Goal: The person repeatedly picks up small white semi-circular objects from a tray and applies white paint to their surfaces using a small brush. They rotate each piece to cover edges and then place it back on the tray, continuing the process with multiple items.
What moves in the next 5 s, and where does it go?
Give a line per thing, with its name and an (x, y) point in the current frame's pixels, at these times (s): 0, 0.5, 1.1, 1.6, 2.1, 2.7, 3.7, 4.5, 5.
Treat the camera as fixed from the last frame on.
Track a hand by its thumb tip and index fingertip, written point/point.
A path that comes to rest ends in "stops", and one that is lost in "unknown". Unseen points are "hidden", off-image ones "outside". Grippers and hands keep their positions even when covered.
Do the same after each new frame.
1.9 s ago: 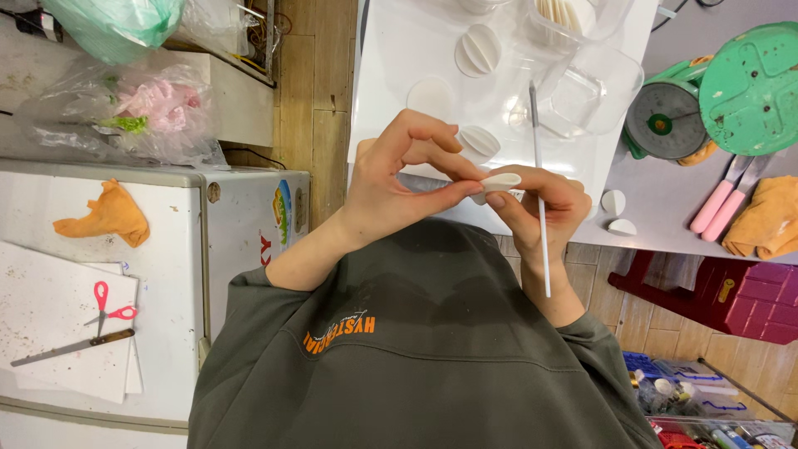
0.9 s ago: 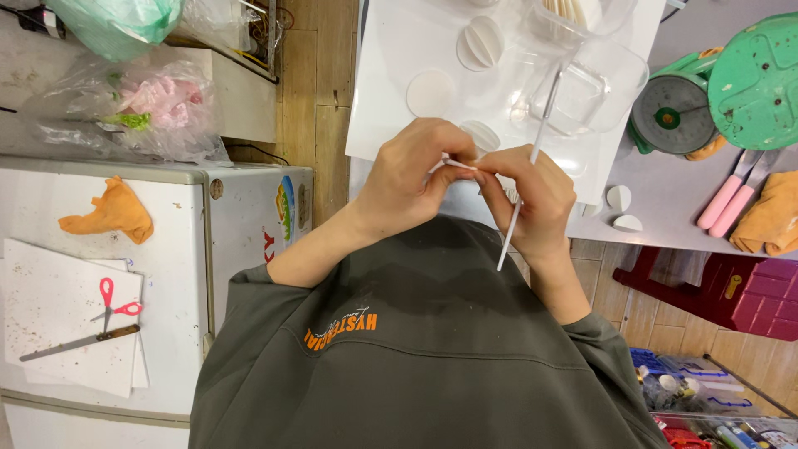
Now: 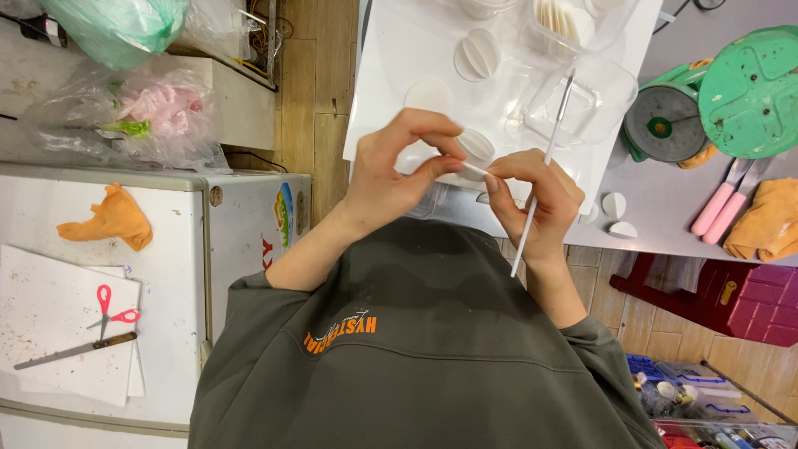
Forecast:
thin white brush: (542, 175) (546, 179) (541, 190) (541, 191) (532, 189) (540, 202) (545, 199) (523, 186) (527, 179)
white foldable disc: (474, 168) (436, 55) stops
white foldable disc: (428, 99) (428, 99) (425, 173) (418, 157) (432, 139) (514, 247) (507, 201) (464, 181) (463, 170)
left hand: (455, 160)/(447, 128) (415, 27)/(396, 17) (423, 191)/(421, 167) (426, 180)/(423, 150) (436, 165)/(433, 127) (499, 268)/(496, 248) (480, 204)/(468, 174) (463, 176)/(475, 164) (459, 167)/(453, 153)
right hand: (485, 172)/(498, 170) (491, 177)/(502, 168) (490, 184)/(496, 181) (492, 183)/(497, 181) (482, 188)/(489, 180) (536, 273)/(523, 222) (487, 211)/(498, 193) (466, 190)/(481, 180) (473, 174)/(484, 171)

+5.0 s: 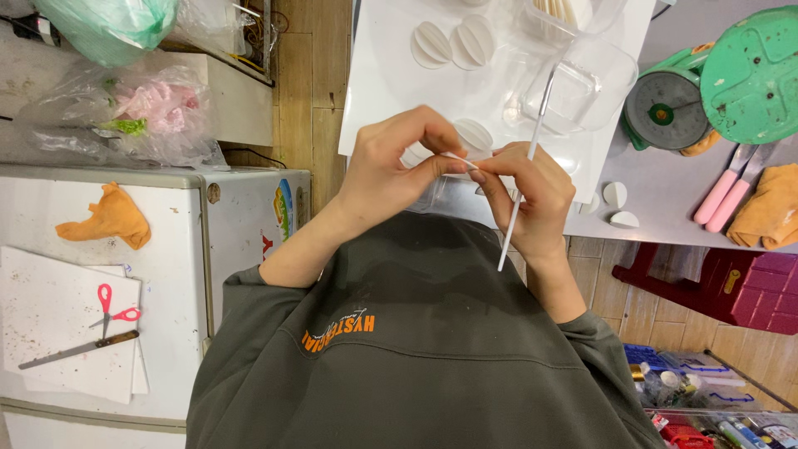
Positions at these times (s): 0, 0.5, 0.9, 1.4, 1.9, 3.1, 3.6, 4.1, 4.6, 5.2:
thin white brush: (526, 170) (545, 164) (553, 183) (504, 190) (509, 191) (530, 181) (510, 179) (516, 171) (526, 167) (526, 191)
white foldable disc: (460, 160) (434, 60) stops
white foldable disc: (418, 152) (418, 152) (445, 183) (478, 218) (478, 218) (490, 173) (464, 180) (459, 166) (453, 165) (412, 81)
left hand: (456, 158)/(450, 144) (422, 70)/(408, 33) (411, 175)/(423, 154) (482, 223)/(469, 211) (469, 235)/(453, 222) (466, 177)/(457, 161) (459, 180)/(485, 156) (448, 164)/(458, 154) (449, 164)/(432, 156) (427, 89)/(413, 72)
right hand: (471, 165)/(483, 162) (495, 161)/(498, 144) (503, 174)/(503, 167) (519, 238)/(488, 186) (514, 249)/(482, 194) (479, 184)/(491, 171) (465, 182)/(477, 181) (468, 167)/(474, 161) (468, 161)/(478, 156) (467, 187)/(484, 171)

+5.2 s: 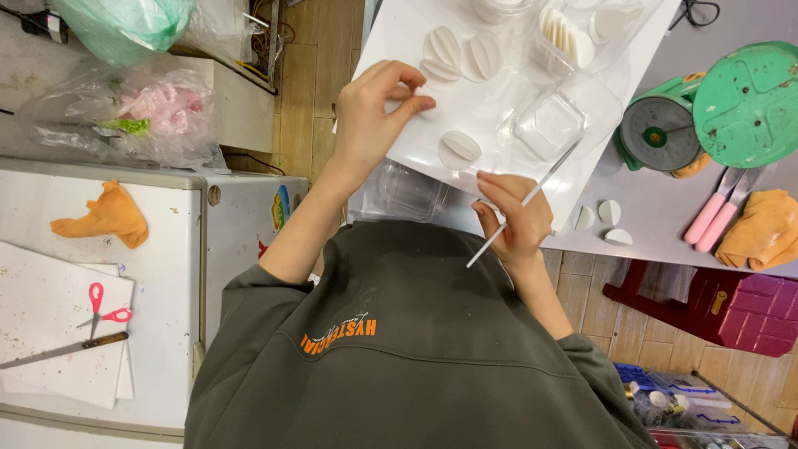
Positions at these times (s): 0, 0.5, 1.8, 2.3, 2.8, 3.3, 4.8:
thin white brush: (524, 202) (533, 211) (554, 202) (563, 214) (587, 216) (559, 197) (550, 194)
white foldable disc: (415, 95) hidden (438, 105) stops
white foldable disc: hidden hidden hidden (513, 187) (533, 188) (504, 179) (500, 186)
left hand: (429, 103)/(417, 86) (446, 140)/(439, 118) (517, 168)/(515, 144) unknown
right hand: (467, 197)/(483, 182) (492, 194)/(495, 191) (514, 180)/(521, 175) (528, 191)/(537, 186) (555, 187)/(562, 185) (522, 183)/(527, 183) (524, 209)/(516, 180)

